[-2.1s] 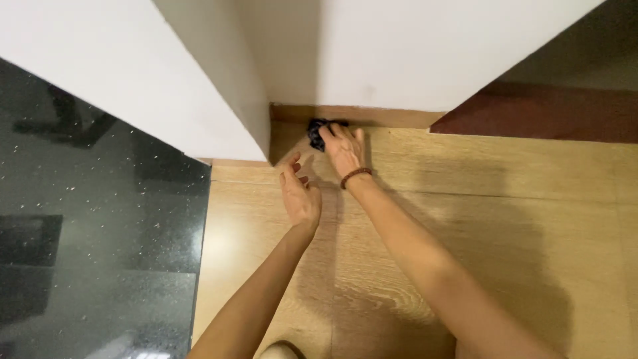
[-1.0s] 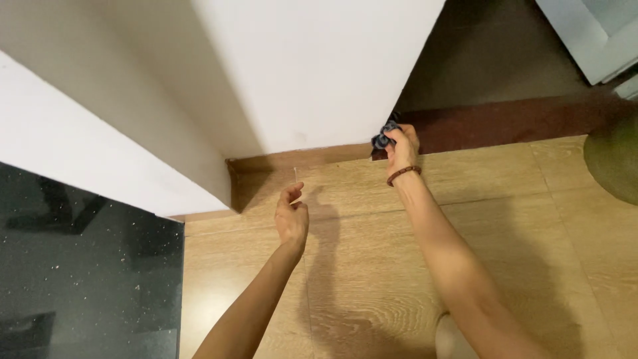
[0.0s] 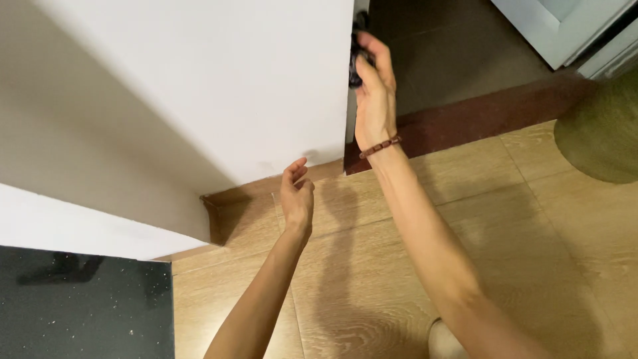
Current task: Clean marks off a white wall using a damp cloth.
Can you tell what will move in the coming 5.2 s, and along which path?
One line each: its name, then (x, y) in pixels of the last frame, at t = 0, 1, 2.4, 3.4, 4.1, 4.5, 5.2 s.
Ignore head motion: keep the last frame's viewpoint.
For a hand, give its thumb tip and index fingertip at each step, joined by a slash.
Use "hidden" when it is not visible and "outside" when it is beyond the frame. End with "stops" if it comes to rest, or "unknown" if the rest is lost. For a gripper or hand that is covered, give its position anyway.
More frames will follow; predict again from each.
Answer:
dark gray striped cloth: (358, 50) (354, 150) (216, 181) (404, 49) hidden hidden hidden
left hand: (308, 186)/(304, 162) (288, 215)/(277, 191) (231, 234)/(217, 211) outside unknown
right hand: (359, 68)/(356, 48) (350, 140)/(354, 130) (220, 177)/(221, 179) (416, 30)/(410, 28) unknown

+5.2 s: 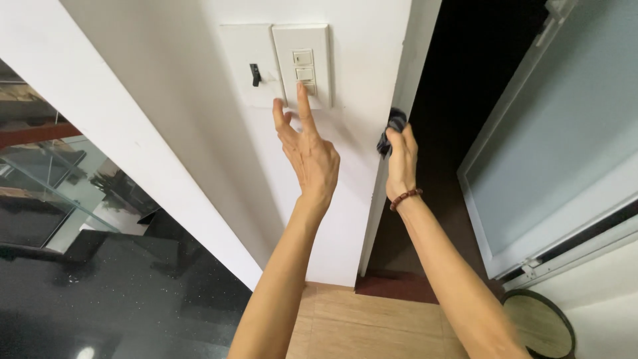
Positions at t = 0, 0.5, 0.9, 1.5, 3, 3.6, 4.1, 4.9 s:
dark gray striped cloth: (391, 132) (386, 112) (385, 111) (396, 94) (390, 121) (394, 68) (411, 82) (385, 211)
left hand: (312, 149)/(300, 91) (305, 145)/(288, 90) (305, 144)/(293, 87) (302, 147)/(295, 88) (368, 164)/(378, 119) (346, 182)/(379, 140) (327, 199)/(364, 162) (318, 194)/(360, 178)
right hand: (391, 129)/(387, 136) (389, 109)/(380, 100) (382, 110)/(375, 104) (398, 92)/(386, 80) (387, 118)/(388, 101) (385, 67)/(417, 25) (421, 59)/(418, 43) (390, 202)/(384, 193)

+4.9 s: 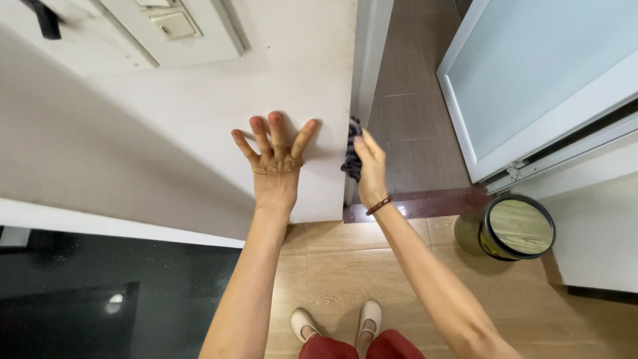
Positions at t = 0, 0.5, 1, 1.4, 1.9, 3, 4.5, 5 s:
dark gray striped cloth: (353, 150) (349, 160) (324, 205) (163, 309) outside outside outside outside
left hand: (266, 147)/(313, 126) (265, 136)/(320, 102) (256, 196)/(285, 152) (130, 355)/(92, 329) outside outside outside outside
right hand: (357, 139)/(350, 127) (353, 138)/(342, 135) (331, 186)/(316, 184) (161, 287)/(144, 291) outside outside outside outside

